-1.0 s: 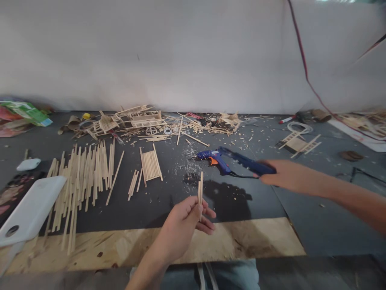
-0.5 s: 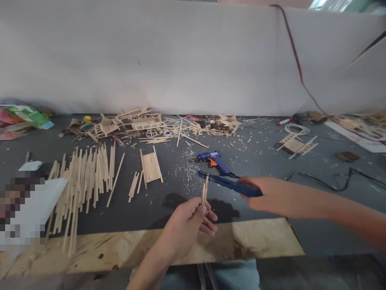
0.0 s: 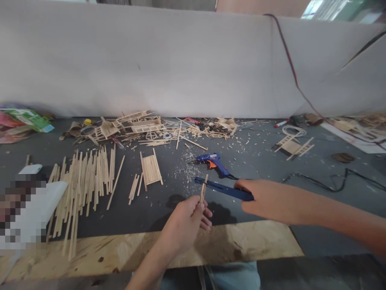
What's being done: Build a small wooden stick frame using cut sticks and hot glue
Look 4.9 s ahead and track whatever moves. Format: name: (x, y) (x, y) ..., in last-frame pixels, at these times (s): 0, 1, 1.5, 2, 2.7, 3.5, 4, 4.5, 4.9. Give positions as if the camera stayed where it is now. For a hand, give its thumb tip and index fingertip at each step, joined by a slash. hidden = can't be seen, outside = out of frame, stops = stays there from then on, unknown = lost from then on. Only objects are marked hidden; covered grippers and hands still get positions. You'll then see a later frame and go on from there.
dark blue cutting pliers: (224, 188) (219, 186) (222, 170) (260, 153) (257, 161) (257, 161) (257, 161) (257, 161) (256, 157)
pair of short wooden sticks: (203, 193) (200, 192) (195, 188) (129, 184) (119, 189) stops
left hand: (207, 200)/(209, 210) (203, 200)/(205, 209) (199, 192)/(203, 198) (132, 188)/(134, 189) (173, 159)/(175, 162) (194, 154)/(194, 159) (185, 143)/(184, 147) (158, 143)/(158, 142) (116, 187)/(115, 184)
right hand: (246, 202)/(241, 202) (232, 195)/(236, 199) (230, 178)/(239, 183) (261, 160)/(269, 162) (258, 166)/(269, 160) (257, 166)/(269, 159) (257, 166)/(266, 159) (257, 166)/(267, 160) (258, 162)/(270, 159)

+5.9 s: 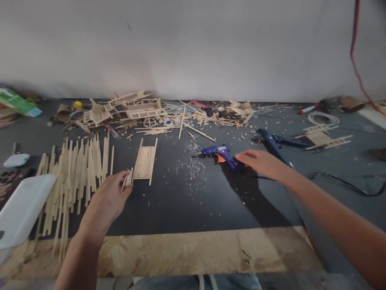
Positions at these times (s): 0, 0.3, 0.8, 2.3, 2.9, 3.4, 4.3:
blue hot glue gun: (221, 154) (220, 154) (231, 145) (230, 152) (232, 151) (245, 147) (240, 151)
slatted wooden stick frame: (145, 162) (145, 162) (145, 162) (145, 162) (176, 153) (203, 156) (213, 195)
small bunch of short cut sticks: (127, 180) (123, 183) hidden (150, 186) stops
left hand: (131, 183)/(129, 173) (126, 185)/(124, 178) (147, 166)/(143, 159) (154, 163)/(147, 155) (181, 147)/(176, 135) (200, 157)/(195, 146) (217, 190)/(222, 188)
right hand: (237, 156)/(240, 161) (226, 160)/(228, 163) (226, 157)/(229, 158) (225, 161)/(228, 166) (224, 160)/(226, 161) (232, 156)/(231, 154) (226, 162)/(222, 162)

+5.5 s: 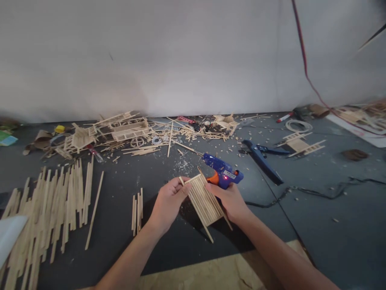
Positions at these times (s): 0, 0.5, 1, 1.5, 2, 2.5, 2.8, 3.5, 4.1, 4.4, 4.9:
slatted wooden stick frame: (204, 201) (204, 202) (201, 198) (202, 203) (204, 202) (202, 198) (204, 198) (192, 190) (196, 198) (189, 192) (156, 173)
left hand: (191, 184)/(193, 180) (195, 189)/(192, 185) (186, 185)/(182, 177) (184, 188)/(186, 188) (190, 194)/(195, 196) (147, 169)/(146, 165) (177, 180)/(175, 172) (183, 182)/(182, 177) (189, 189)/(191, 186) (181, 184)/(183, 180) (148, 171)/(146, 171)
right hand: (206, 186)/(204, 182) (204, 184)/(203, 184) (205, 182)/(203, 181) (201, 188)/(201, 183) (202, 184)/(203, 185) (202, 182)/(203, 179) (207, 183)/(205, 181) (210, 176)/(208, 173) (205, 181)/(209, 176) (216, 176)/(216, 173) (209, 180)/(208, 179)

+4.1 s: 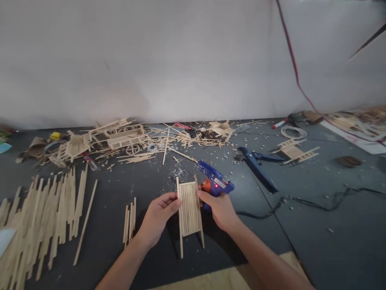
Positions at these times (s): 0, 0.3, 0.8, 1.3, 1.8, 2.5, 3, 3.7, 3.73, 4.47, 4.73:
blue hot glue gun: (215, 180) (221, 180) (212, 184) (211, 184) (208, 187) (207, 186) (209, 186) (206, 186) (207, 186) (204, 187) (203, 187)
slatted wooden stick frame: (189, 209) (183, 202) (148, 183) (133, 192) (152, 195) (145, 187) (166, 195) (163, 196) (164, 197) stops
left hand: (182, 200)/(185, 196) (174, 195)/(177, 190) (140, 182)/(139, 182) (124, 187)/(124, 188) (143, 190)/(143, 191) (134, 184)/(136, 186) (153, 191)/(156, 192) (155, 188)/(157, 186) (155, 189)/(157, 185) (157, 190)/(161, 182) (158, 191)/(162, 182)
right hand: (198, 191)/(202, 186) (208, 186)/(209, 183) (202, 191)/(201, 189) (204, 188)/(200, 189) (203, 191)/(198, 196) (200, 191)/(196, 197) (201, 190)/(197, 194) (197, 192)/(197, 196) (197, 192)/(197, 196) (193, 194)/(197, 196) (192, 194)/(196, 198)

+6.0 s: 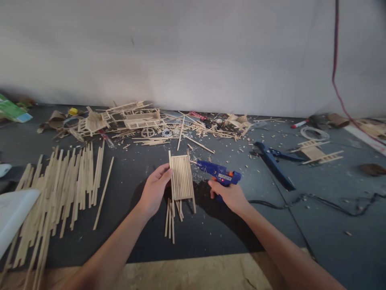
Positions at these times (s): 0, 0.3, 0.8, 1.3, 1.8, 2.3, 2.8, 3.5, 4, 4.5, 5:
blue hot glue gun: (220, 174) (219, 174) (218, 175) (218, 177) (217, 177) (218, 178) (219, 178) (218, 179) (217, 180) stops
slatted wooden stick frame: (182, 177) (180, 176) (179, 175) (177, 174) (176, 173) (176, 172) (177, 174) (176, 173) (175, 172) (173, 171) (171, 170)
left hand: (173, 169)/(176, 164) (172, 168)/(175, 162) (170, 167)/(174, 162) (169, 166)/(172, 161) (167, 166)/(170, 161) (167, 165)/(170, 161) (168, 165)/(171, 161) (166, 165)/(170, 160) (165, 165)/(169, 160) (164, 164)/(167, 161) (162, 164)/(165, 161)
right hand: (209, 181)/(211, 186) (208, 182)/(211, 188) (209, 183)/(211, 188) (209, 184)/(212, 190) (209, 186)/(215, 196) (209, 188)/(212, 192) (210, 186)/(214, 191) (211, 188)/(215, 194) (212, 190)/(215, 195) stops

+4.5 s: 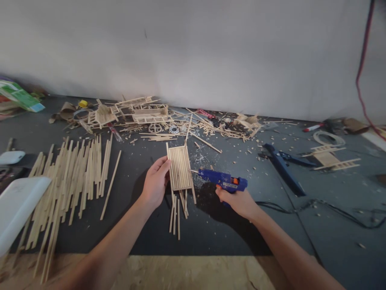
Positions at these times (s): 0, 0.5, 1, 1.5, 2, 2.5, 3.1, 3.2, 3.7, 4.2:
blue hot glue gun: (225, 180) (224, 181) (224, 182) (222, 183) (235, 161) (230, 162) stops
slatted wooden stick frame: (180, 168) (178, 167) (177, 166) (178, 166) (166, 157) (164, 154) (164, 154) (163, 154) (167, 157) (177, 162)
single short wooden stick: hidden hidden hidden hidden hidden hidden hidden hidden (191, 185) (191, 153)
left hand: (171, 161)/(174, 158) (170, 160)/(172, 158) (169, 159)/(171, 157) (169, 160)/(172, 156) (159, 154)/(158, 152) (155, 152)/(154, 151) (155, 152)/(156, 150) (155, 153)/(155, 150) (158, 153)/(160, 150) (168, 158)/(170, 151)
right hand: (218, 191)/(222, 195) (218, 193)/(221, 196) (218, 193)/(221, 196) (217, 193)/(222, 197) (235, 165)/(229, 166) (181, 219)/(181, 205) (169, 227)/(170, 200) (169, 226)/(167, 201) (190, 182)/(189, 178) (190, 149)/(189, 147)

